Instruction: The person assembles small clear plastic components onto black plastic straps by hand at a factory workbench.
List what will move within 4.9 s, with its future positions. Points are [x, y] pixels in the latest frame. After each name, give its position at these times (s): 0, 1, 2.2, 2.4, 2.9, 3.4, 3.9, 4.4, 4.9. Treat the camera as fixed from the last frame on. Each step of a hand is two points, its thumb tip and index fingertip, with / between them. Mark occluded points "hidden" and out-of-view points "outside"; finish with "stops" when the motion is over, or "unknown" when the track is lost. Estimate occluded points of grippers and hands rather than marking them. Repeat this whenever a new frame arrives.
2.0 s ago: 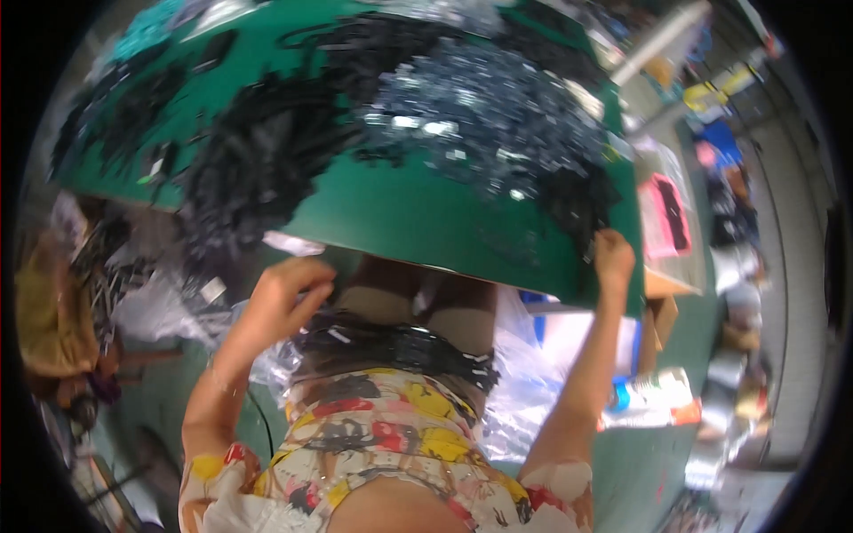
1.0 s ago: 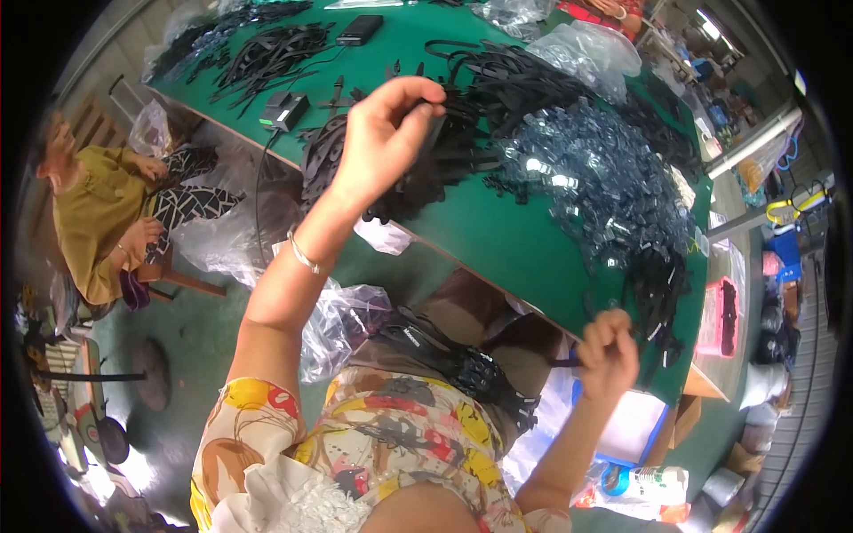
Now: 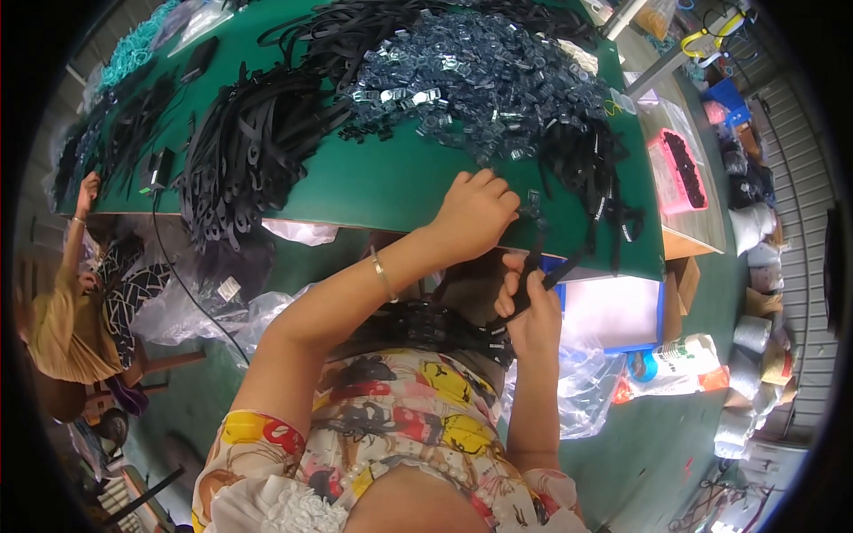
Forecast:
black strap with white logo: [546, 282] [507, 314] [488, 317] [492, 314] [479, 303] [485, 322] [479, 307] [486, 304] [446, 297]
plain black strap: [525, 282] [465, 303] [434, 326] [440, 322] [427, 322] [433, 348] [437, 318] [445, 308] [395, 296]
clear plastic buckle: [512, 211] [448, 291] [438, 319] [432, 313] [428, 314] [421, 344] [429, 315] [431, 308] [382, 263]
left hand: [508, 217]/[511, 204] [428, 272]/[439, 302] [431, 308]/[422, 323] [433, 305]/[424, 306] [435, 329]/[427, 309] [418, 341]/[409, 361] [425, 308]/[420, 334] [416, 304]/[426, 317] [380, 264]/[395, 269]
right hand: [534, 271]/[509, 258] [452, 307]/[455, 283] [437, 332]/[443, 311] [427, 328]/[438, 306] [441, 312]/[442, 325] [446, 340]/[454, 362] [418, 340]/[424, 306] [438, 315]/[442, 297] [450, 299]/[438, 286]

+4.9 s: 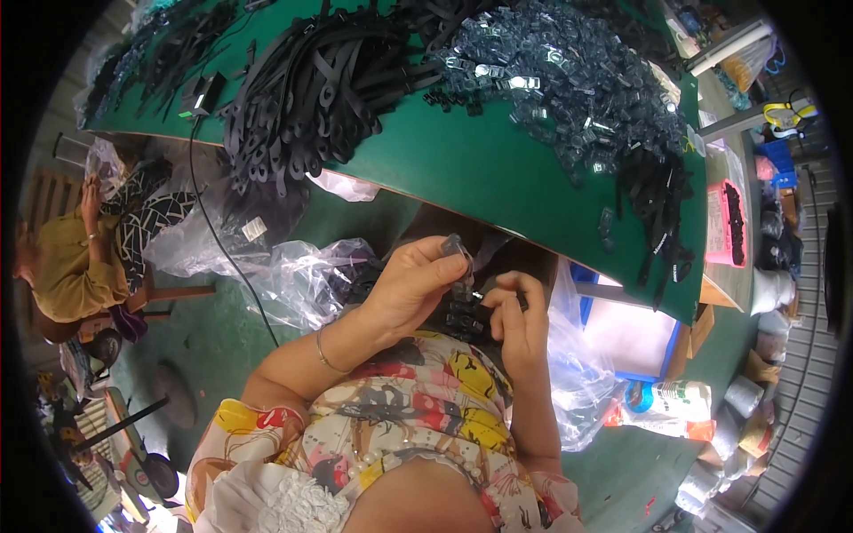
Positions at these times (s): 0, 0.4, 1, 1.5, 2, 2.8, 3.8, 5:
black strap with white logo: [504, 296] [510, 290] [493, 302] [504, 318] [496, 315] [488, 314] [491, 317] [507, 321]
plain black strap: [461, 288] [467, 301] [464, 314] [452, 309] [450, 298] hidden hidden hidden
clear plastic buckle: [454, 249] [485, 279] [488, 287] [482, 310] [480, 310] [473, 307] [472, 300] [489, 319]
left hand: [455, 251]/[466, 259] [473, 267]/[487, 293] [479, 285]/[477, 307] [475, 317]/[474, 315] [480, 310]/[484, 303] [468, 307]/[458, 311] [471, 307]/[463, 306] [485, 311]/[482, 329]
right hand: [508, 299]/[498, 283] [507, 295]/[502, 279] [489, 302]/[491, 281] [524, 318]/[506, 318] [472, 318]/[484, 296] [475, 323]/[484, 298] [462, 323]/[476, 296] [483, 331]/[499, 304]

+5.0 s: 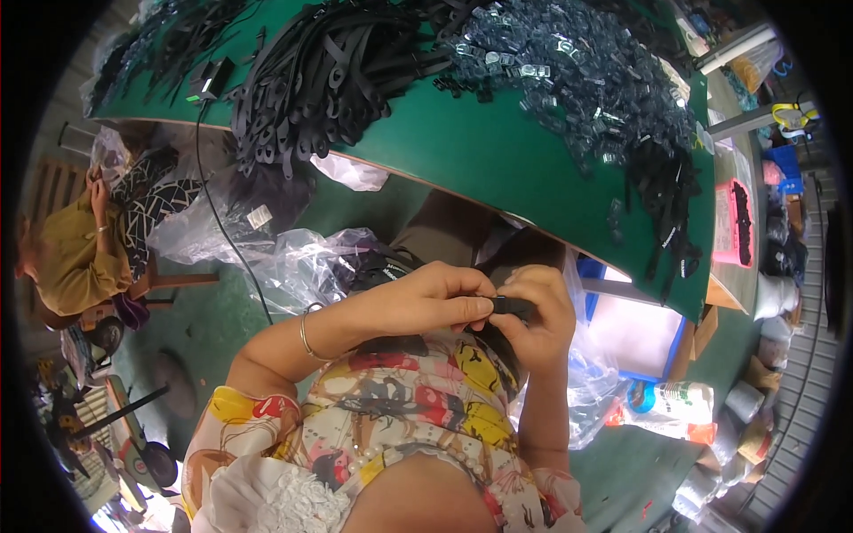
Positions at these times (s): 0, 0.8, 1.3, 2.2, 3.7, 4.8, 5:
black strap with white logo: [514, 308] [524, 318] [524, 327] hidden hidden hidden hidden
black strap with white logo: hidden hidden hidden [684, 244] [558, 198] [611, 304] [619, 312]
plain black strap: hidden hidden hidden [293, 66] [341, 18] [592, 324] [602, 329]
left hand: [492, 296]/[488, 315] [485, 305]/[483, 323] [421, 297]/[430, 277] [296, 66]/[286, 60] [340, 18]/[337, 6] [606, 237]/[618, 227] [612, 239]/[617, 231]
right hand: [489, 317]/[507, 290] [498, 325]/[513, 301] [522, 339]/[530, 321] [690, 223]/[691, 216] [545, 194]/[526, 186] [611, 300]/[594, 289] [608, 310]/[594, 304]

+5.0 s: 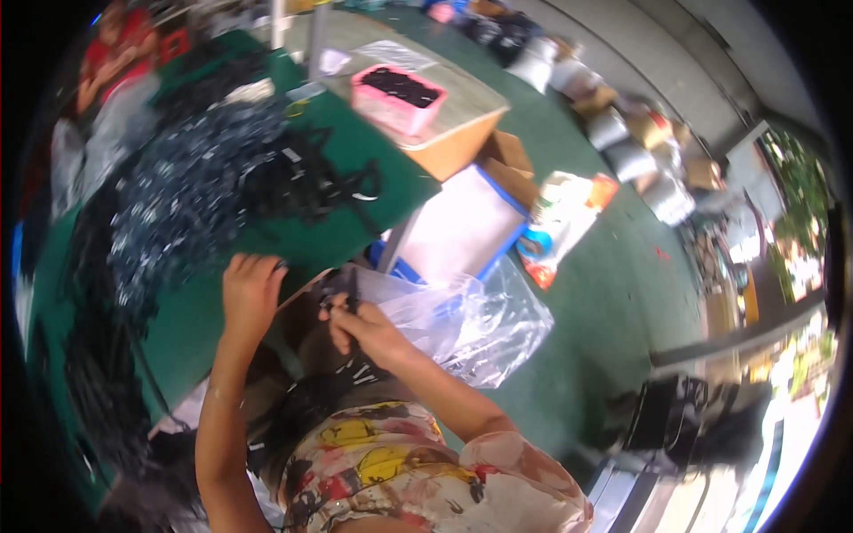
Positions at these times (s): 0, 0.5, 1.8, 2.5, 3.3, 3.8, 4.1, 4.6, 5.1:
black strap with white logo: [346, 296] [306, 344] [293, 393] [299, 379] [295, 420] [302, 369] [288, 381] [297, 393] [293, 405]
plain black strap: [352, 320] hidden [283, 409] [270, 410] [277, 415] [270, 415] [279, 426] [293, 443] [269, 412]
clear plastic buckle: [280, 265] [270, 361] [271, 396] [268, 401] [264, 407] [267, 410] [270, 424] [276, 451] [264, 418]
left hand: [282, 273]/[278, 265] [261, 365]/[269, 361] [270, 397]/[268, 396] [258, 407]/[255, 399] [267, 416]/[266, 418] [277, 419]/[259, 405] [287, 429]/[281, 426] [269, 454]/[285, 466] [258, 422]/[275, 425]
right hand: [334, 309]/[327, 317] [292, 352]/[288, 354] [275, 387]/[272, 378] [276, 397]/[281, 400] [277, 421]/[270, 403] [284, 396]/[290, 402] [281, 411]/[295, 417] [304, 438]/[317, 435] [272, 429]/[262, 405]

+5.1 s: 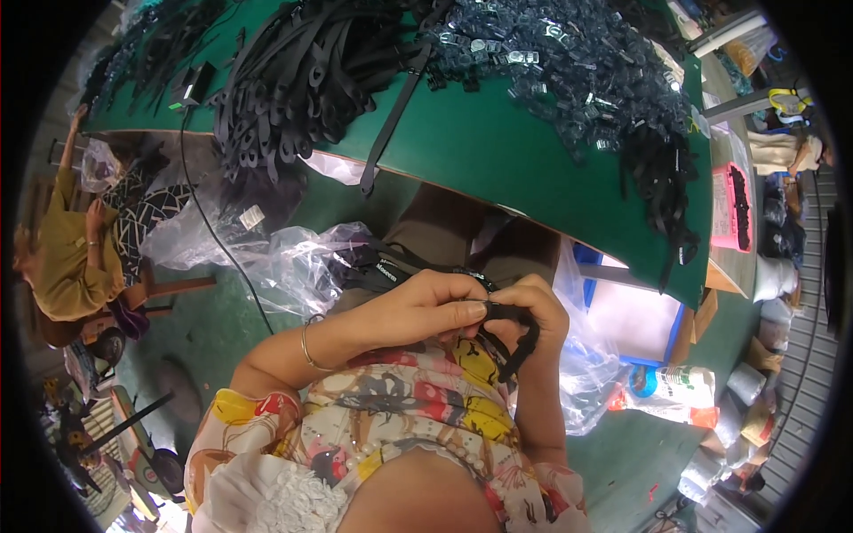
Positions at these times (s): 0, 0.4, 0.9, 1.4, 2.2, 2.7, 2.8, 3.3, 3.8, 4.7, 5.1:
black strap with white logo: [528, 336] [548, 314] [514, 285] [515, 286] [501, 291] [504, 290] [506, 289] [504, 290] [502, 281] [498, 303] [494, 303]
plain black strap: [498, 312] [502, 304] [468, 274] [464, 264] [468, 289] [464, 285] [465, 285] [466, 292] hidden hidden hidden
clear plastic buckle: [485, 308] [484, 300] [458, 235] [495, 255] [492, 274] [489, 272] [488, 270] [491, 279] [490, 275] [481, 286] [478, 284]
left hand: [484, 309]/[484, 322] [472, 300]/[478, 312] [461, 246]/[477, 249] [501, 270]/[494, 270] [474, 250]/[472, 291] [472, 248]/[470, 290] [472, 247]/[470, 289] [474, 254]/[472, 293] [478, 262]/[480, 286] [477, 280]/[472, 292] [477, 287]/[469, 286]
right hand: [479, 323]/[496, 295] [486, 314]/[497, 291] [508, 277]/[502, 269] [515, 295]/[511, 289] [510, 294]/[493, 302] [516, 296]/[498, 301] [516, 293]/[498, 299] [517, 291]/[499, 302] [503, 286]/[495, 285] [476, 307]/[490, 285] [475, 306]/[486, 281]

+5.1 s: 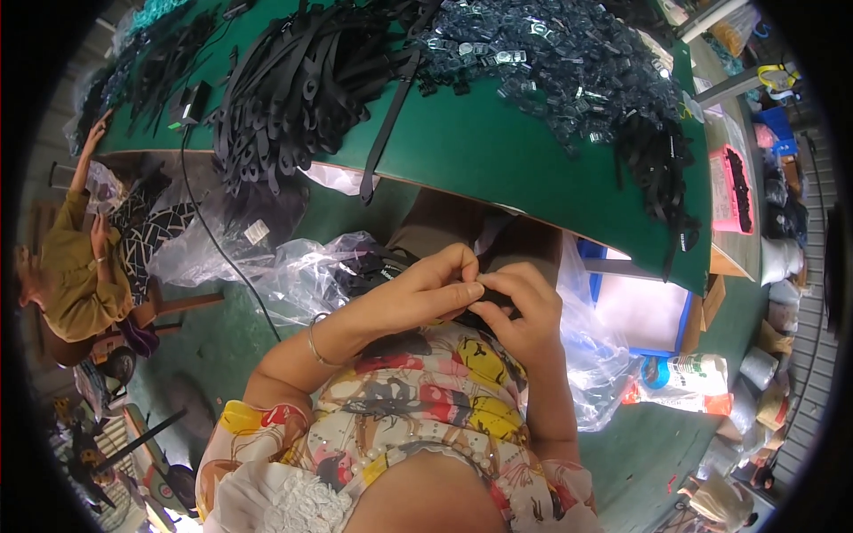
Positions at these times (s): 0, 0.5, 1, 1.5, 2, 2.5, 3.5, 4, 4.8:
black strap with white logo: [496, 300] [485, 298] [502, 302] [497, 303] [499, 309] [515, 297] [519, 305] hidden hidden
clear plastic buckle: [478, 282] [487, 287] [485, 292] [488, 297] [491, 303] [491, 295] [473, 284] hidden hidden
plain black strap: [386, 129] [386, 129] [386, 129] [386, 129] [386, 129] [386, 129] [386, 129] [385, 113] [396, 108]
black strap with white logo: hidden hidden hidden hidden hidden hidden [679, 227] [710, 204] [557, 191]
left hand: [478, 286]/[470, 285] [488, 315]/[485, 274] [477, 302]/[463, 310] [492, 312]/[480, 315] [486, 296]/[477, 325] [480, 292]/[484, 305] [388, 285]/[392, 269] [395, 110]/[379, 97] [385, 100]/[383, 94]
right hand: [477, 305]/[487, 279] [497, 296]/[496, 303] [514, 294]/[509, 307] [499, 300]/[500, 317] [513, 316]/[506, 327] [489, 309]/[502, 281] [679, 220]/[686, 214] [708, 214]/[705, 210] [548, 208]/[538, 209]

